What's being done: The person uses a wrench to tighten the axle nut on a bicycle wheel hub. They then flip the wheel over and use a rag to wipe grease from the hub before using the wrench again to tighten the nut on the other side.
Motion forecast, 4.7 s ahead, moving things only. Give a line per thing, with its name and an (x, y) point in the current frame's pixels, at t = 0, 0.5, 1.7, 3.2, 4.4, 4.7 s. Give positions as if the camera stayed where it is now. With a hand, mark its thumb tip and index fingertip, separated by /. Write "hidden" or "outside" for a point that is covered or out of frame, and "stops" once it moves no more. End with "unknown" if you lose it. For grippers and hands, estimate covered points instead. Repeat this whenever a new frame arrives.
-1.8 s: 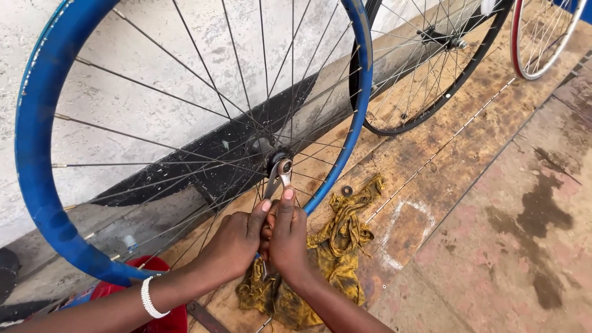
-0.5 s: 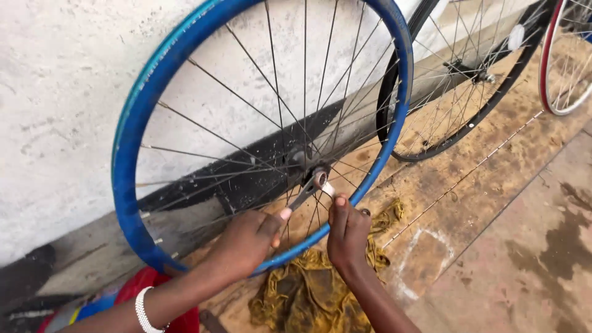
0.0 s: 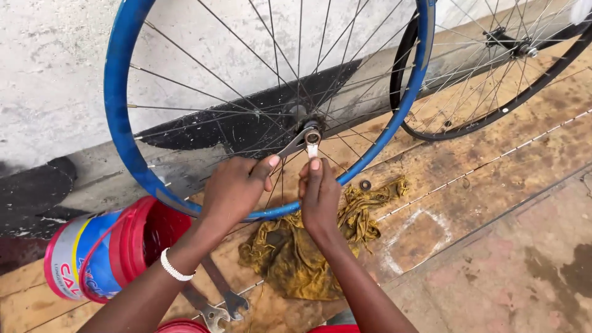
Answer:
silver ring spanner: (314, 168) (337, 164) (378, 152) (370, 215) stops
small silver axle nut: (313, 138) (316, 135) (321, 129) (319, 139) stops
left hand: (272, 156)/(270, 192) (268, 153)/(263, 178) (270, 156)/(264, 166) (271, 159)/(263, 163) (269, 151)/(264, 156) (271, 157)/(265, 161)
right hand: (319, 162)/(302, 178) (332, 149)/(315, 171) (341, 136)/(342, 150) (320, 141)/(317, 137) (315, 137)/(321, 134) (316, 143)/(323, 131)

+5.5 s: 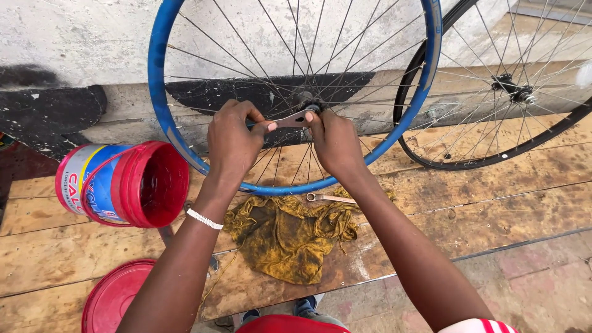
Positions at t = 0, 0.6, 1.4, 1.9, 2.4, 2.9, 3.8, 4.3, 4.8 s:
right hand: (306, 114)/(314, 130) (311, 115)/(315, 134) (304, 120)/(319, 126) (312, 125)/(314, 121) (314, 112)/(310, 127) (312, 114)/(318, 124) (313, 111)/(310, 127) (314, 126)/(316, 125) (318, 111)/(303, 126)

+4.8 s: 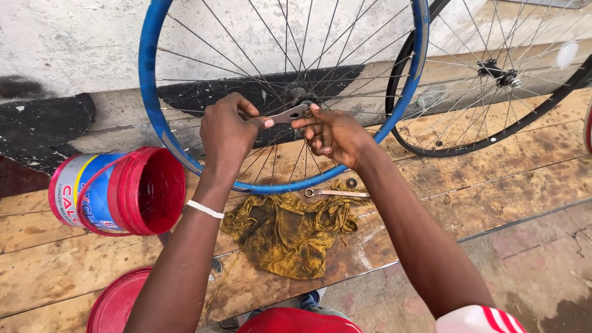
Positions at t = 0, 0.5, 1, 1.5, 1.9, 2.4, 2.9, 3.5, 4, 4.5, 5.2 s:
right hand: (313, 107)/(298, 123) (303, 123)/(314, 128) (307, 107)/(304, 125) (308, 119)/(314, 119) (300, 113)/(315, 133) (302, 122)/(316, 119) (305, 120)/(313, 113) (311, 119)/(307, 113) (311, 118)/(307, 110) (311, 117)/(307, 111) (308, 117)/(313, 116)

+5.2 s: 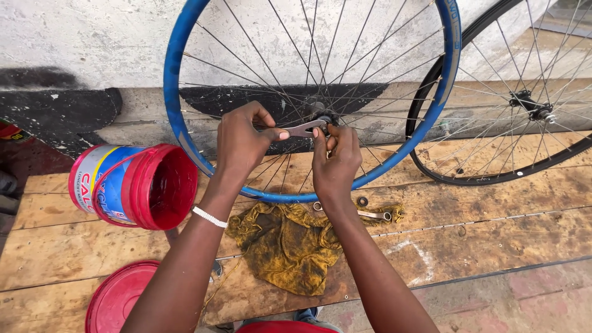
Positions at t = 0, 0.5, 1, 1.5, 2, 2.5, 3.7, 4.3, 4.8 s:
flat cone wrench with blue handle: (288, 132) (288, 134) (296, 143) (302, 221) (298, 204) (294, 205) (310, 196) (302, 142) (294, 134)
silver ring spanner: (354, 212) (354, 212) (354, 212) (350, 212) (394, 200) (405, 206) (405, 206) (401, 195) (420, 189)
dirty yellow rag: (292, 245) (292, 245) (292, 245) (304, 246) (310, 245) (311, 245) (316, 252) stops
small silver axle nut: (325, 132) (326, 133) (323, 198) hidden hidden hidden (323, 227) stops
left hand: (281, 133)/(272, 126) (281, 134)/(272, 132) (290, 143)/(278, 141) (300, 224)/(293, 210) (288, 212)/(289, 209) (288, 214)/(286, 209) (315, 199)/(311, 190) (297, 142)/(300, 139) (302, 130)/(294, 129)
right hand: (323, 132)/(328, 132) (326, 133)/(328, 135) (325, 187)/(326, 189) (369, 212)/(358, 208) (401, 207)/(407, 197) (354, 216)/(352, 214) (377, 189)/(375, 183) (386, 187)/(388, 181) (413, 180)/(416, 173)

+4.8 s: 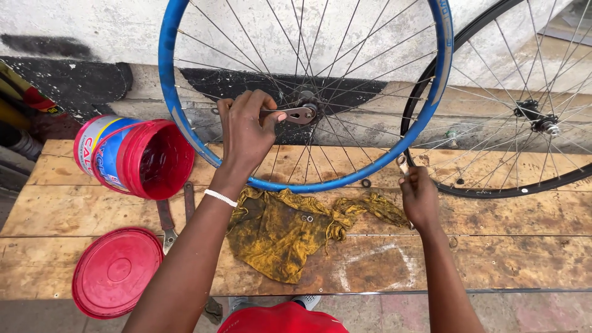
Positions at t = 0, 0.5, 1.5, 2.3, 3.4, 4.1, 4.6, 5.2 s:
blue bicycle wheel: (306, 101) (306, 99) (293, 146) (224, 216) (238, 165) (240, 173) (268, 154) (301, 112)
flat cone wrench with blue handle: (276, 115) (277, 133) (258, 158) hidden hidden (205, 217) (195, 174) (63, 153)
silver ring spanner: (407, 190) (419, 158) (494, 245) outside (282, 224) (274, 225) (292, 194) (308, 153)
left hand: (285, 112)/(276, 110) (294, 120)/(295, 96) (266, 152)/(263, 131) (193, 214)/(199, 181) (223, 198)/(212, 165) (218, 200)/(222, 169) (203, 149)/(210, 135) (82, 119)/(89, 131)
right hand: (403, 180)/(406, 174) (423, 125)/(422, 129) (464, 191)/(493, 191) outside (267, 192)/(272, 167) (264, 181)/(284, 144) (308, 136)/(320, 118) (346, 116)/(329, 115)

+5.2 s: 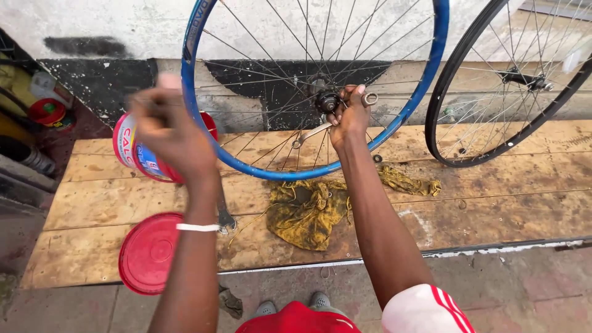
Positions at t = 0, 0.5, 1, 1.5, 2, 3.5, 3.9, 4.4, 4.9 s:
blue bicycle wheel: (320, 91) (313, 82) stops
flat cone wrench with blue handle: (153, 116) (301, 115) (310, 111) (301, 104) (305, 106) (296, 110) (301, 108) (290, 103) (294, 93)
silver ring spanner: (333, 122) (345, 104) (345, 114) (341, 111) (338, 113) (345, 109) stops
left hand: (168, 85)/(171, 97) (320, 99)/(318, 83) (322, 93)/(323, 82) (318, 90)/(318, 81) (314, 91)/(319, 84) (309, 98)/(319, 81) (317, 93)/(314, 87) (315, 92)/(309, 85) (315, 83)/(312, 76)
right hand: (363, 88)/(348, 88) (353, 82)/(339, 85) (337, 97)/(337, 84) (326, 93)/(329, 82) (324, 94)/(328, 85) (328, 95)/(329, 85) (330, 90)/(334, 85) (326, 90)/(331, 86) (323, 93)/(332, 88)

